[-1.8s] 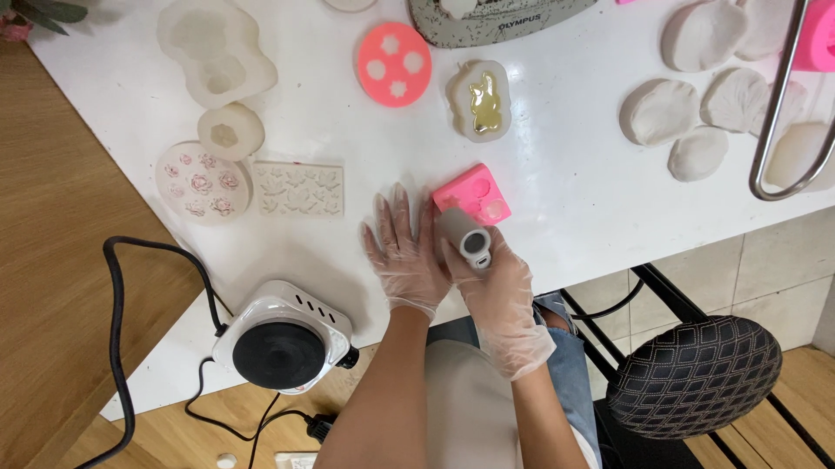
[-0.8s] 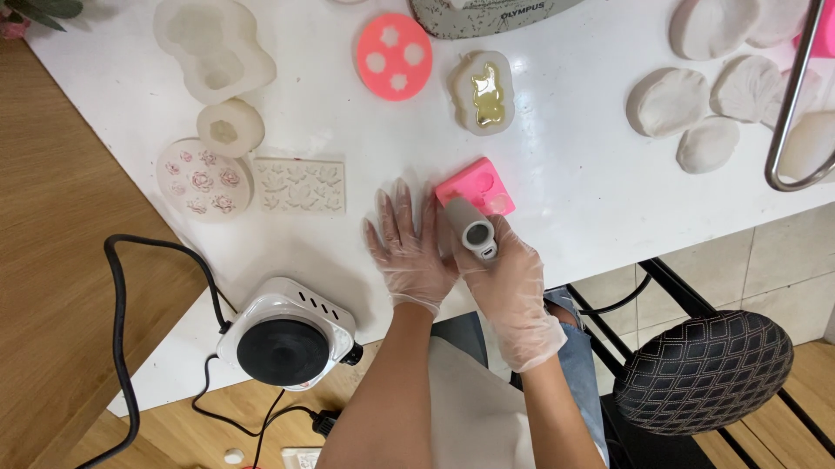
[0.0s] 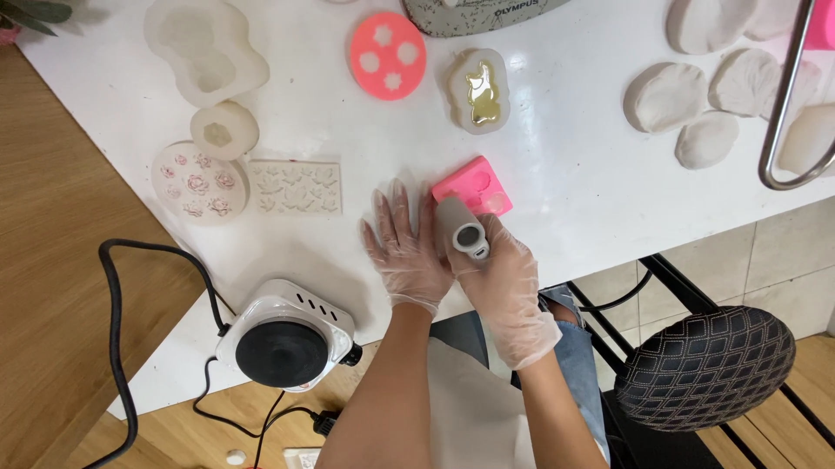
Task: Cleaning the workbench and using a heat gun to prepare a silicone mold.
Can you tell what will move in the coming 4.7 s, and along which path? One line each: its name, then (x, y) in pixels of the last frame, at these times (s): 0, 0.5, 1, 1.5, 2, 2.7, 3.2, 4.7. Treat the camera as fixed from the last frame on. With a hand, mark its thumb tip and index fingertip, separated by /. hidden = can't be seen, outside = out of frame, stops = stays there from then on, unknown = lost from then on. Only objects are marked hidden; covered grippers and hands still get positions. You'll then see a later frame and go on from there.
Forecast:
right hand: (451, 240)/(465, 231) (449, 246)/(461, 222) (453, 242)/(464, 224) (465, 235)/(474, 214) (450, 220)/(475, 221) stops

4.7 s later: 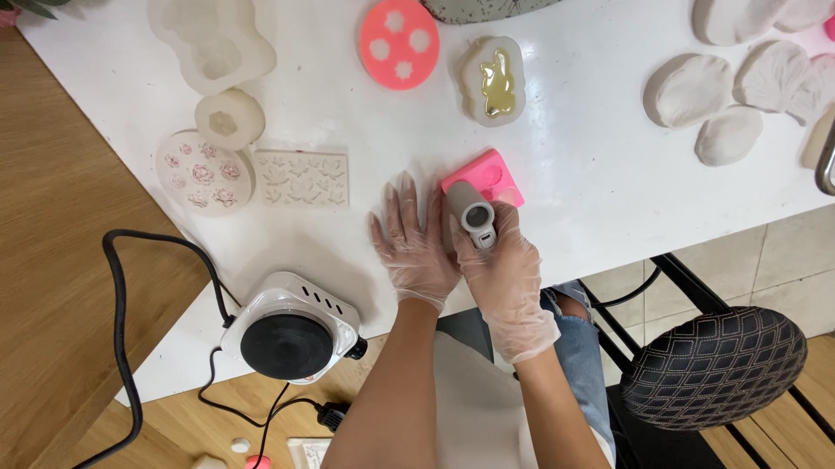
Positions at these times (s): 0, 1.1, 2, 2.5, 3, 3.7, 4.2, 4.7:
small grey handheld heat gun: (474, 215) (476, 221) (496, 215) (476, 216) (476, 211) (486, 210) stops
right hand: (454, 222)/(484, 213) (454, 226)/(483, 218) (471, 219)/(503, 209) (457, 225)/(484, 211) (459, 221)/(486, 207) (462, 223)/(489, 208) (460, 218)/(485, 204) (458, 213)/(486, 200)

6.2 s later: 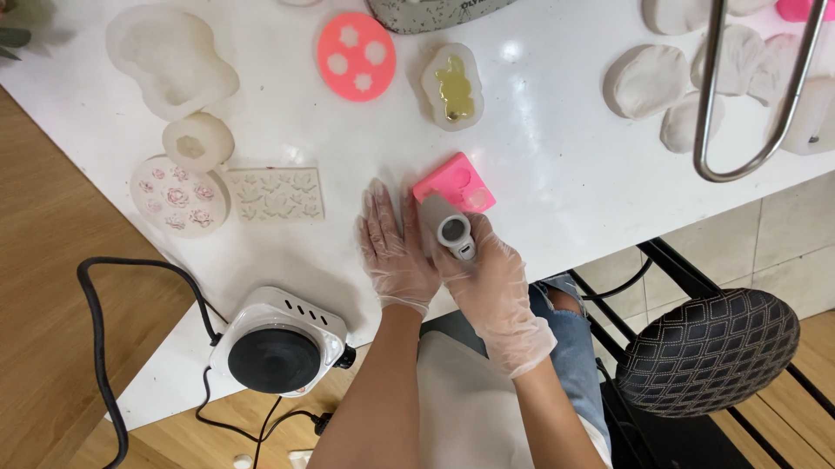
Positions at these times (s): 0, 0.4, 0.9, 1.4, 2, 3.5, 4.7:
small grey handheld heat gun: (449, 228) (442, 235) (442, 228) (438, 234) (459, 239) (499, 191) (493, 215)
left hand: (435, 231)/(409, 191) (440, 234)/(410, 191) (436, 241)/(408, 191) (438, 233)/(408, 193) (445, 245)/(407, 194) (454, 229)/(414, 189) (455, 226)/(415, 189)
right hand: (431, 238)/(454, 226) (435, 250)/(453, 227) (429, 240)/(448, 221) (428, 250)/(446, 229) (439, 252)/(461, 232) (474, 226)/(501, 166) (453, 219)/(499, 212)

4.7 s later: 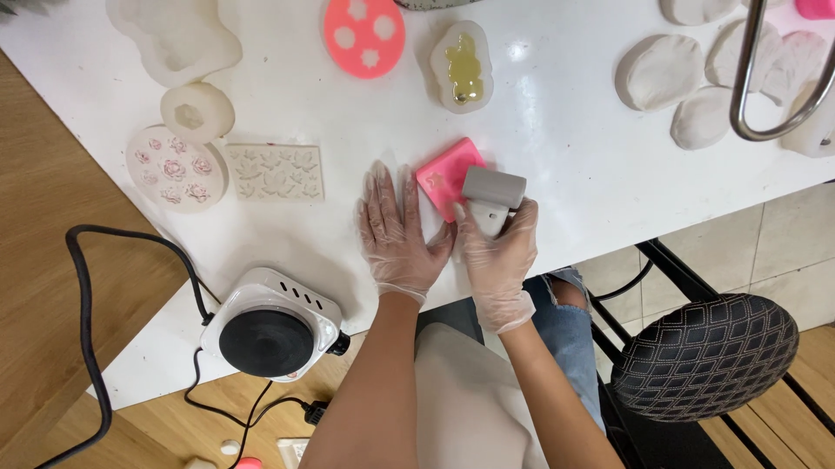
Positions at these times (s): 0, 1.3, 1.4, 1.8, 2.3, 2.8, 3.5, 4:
small grey handheld heat gun: (492, 199) (531, 194) (529, 198) (525, 207) (519, 209) (525, 206) (530, 215) (546, 270)
left hand: (454, 212)/(414, 171) (455, 212)/(417, 171) (455, 212)/(416, 169) (456, 214)/(416, 171) (456, 213)/(416, 172) (456, 213)/(416, 171) (466, 221)/(426, 183) (460, 238)/(416, 208)
right hand: (451, 202)/(499, 198) (547, 186)/(545, 192) (545, 193)/(543, 197) (538, 208)/(535, 212) (528, 204)/(532, 215) (508, 203)/(537, 220) (523, 221)/(545, 222) (662, 250)/(654, 225)

